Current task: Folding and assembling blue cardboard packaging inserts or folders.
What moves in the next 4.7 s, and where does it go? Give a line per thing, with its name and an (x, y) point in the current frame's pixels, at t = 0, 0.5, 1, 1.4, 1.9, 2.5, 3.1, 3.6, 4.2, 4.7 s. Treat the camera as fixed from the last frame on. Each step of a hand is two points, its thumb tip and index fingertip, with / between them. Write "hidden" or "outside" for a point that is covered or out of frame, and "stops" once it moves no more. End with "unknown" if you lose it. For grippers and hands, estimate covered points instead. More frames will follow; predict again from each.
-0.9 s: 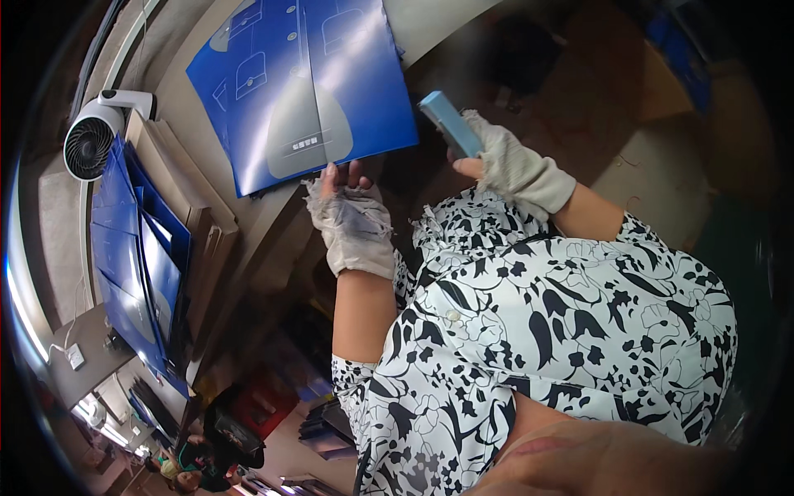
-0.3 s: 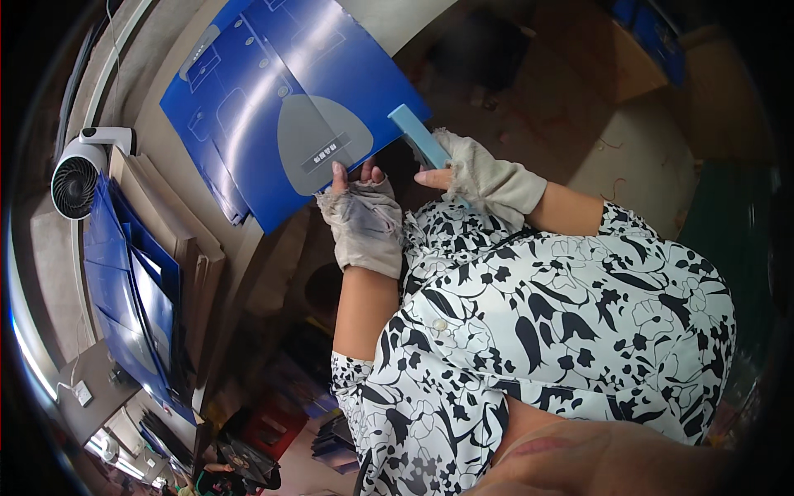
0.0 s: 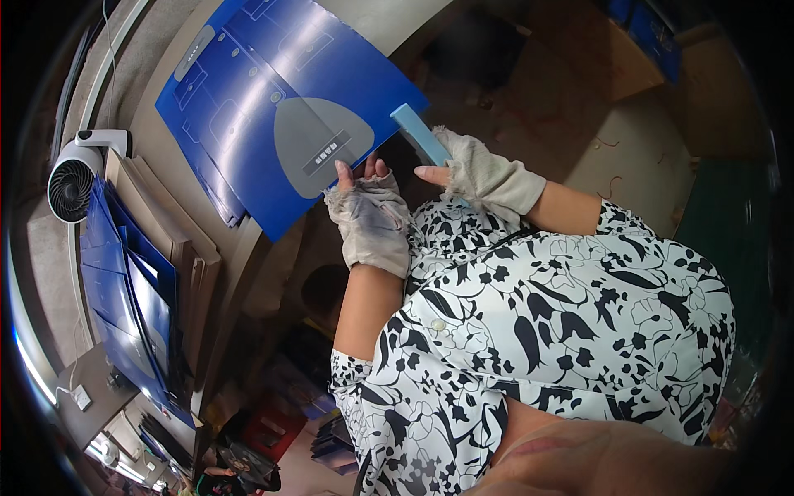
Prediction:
light blue stapler: (421, 136) (432, 104) (388, 180) (388, 187) (408, 189) (412, 152) (410, 134) (396, 118) (431, 127) (433, 115)
blue jacket-print cardboard folder: (285, 109) (297, 104) (305, 100) (303, 98) (113, 206) (128, 319) stops
blue jacket-print cardboard folder: hidden hidden hidden hidden (249, 97) (249, 97) (283, 137) (273, 143) (277, 129) (286, 140)
left hand: (334, 160)/(344, 155) (282, 213)/(291, 209) (338, 191)/(343, 185) (311, 185)/(319, 177) (131, 340)/(120, 323) (198, 220)/(160, 194) (328, 211)/(297, 166) (321, 217)/(303, 169) (330, 217)/(326, 170) (319, 222)/(263, 216)
right hand: (417, 179)/(424, 150) (433, 139)/(434, 117) (402, 213)/(404, 181) (407, 217)/(409, 193) (425, 226)/(424, 195) (420, 193)/(418, 168) (409, 182)/(407, 149) (397, 159)/(390, 130) (434, 171)/(439, 132) (442, 153)/(442, 134)

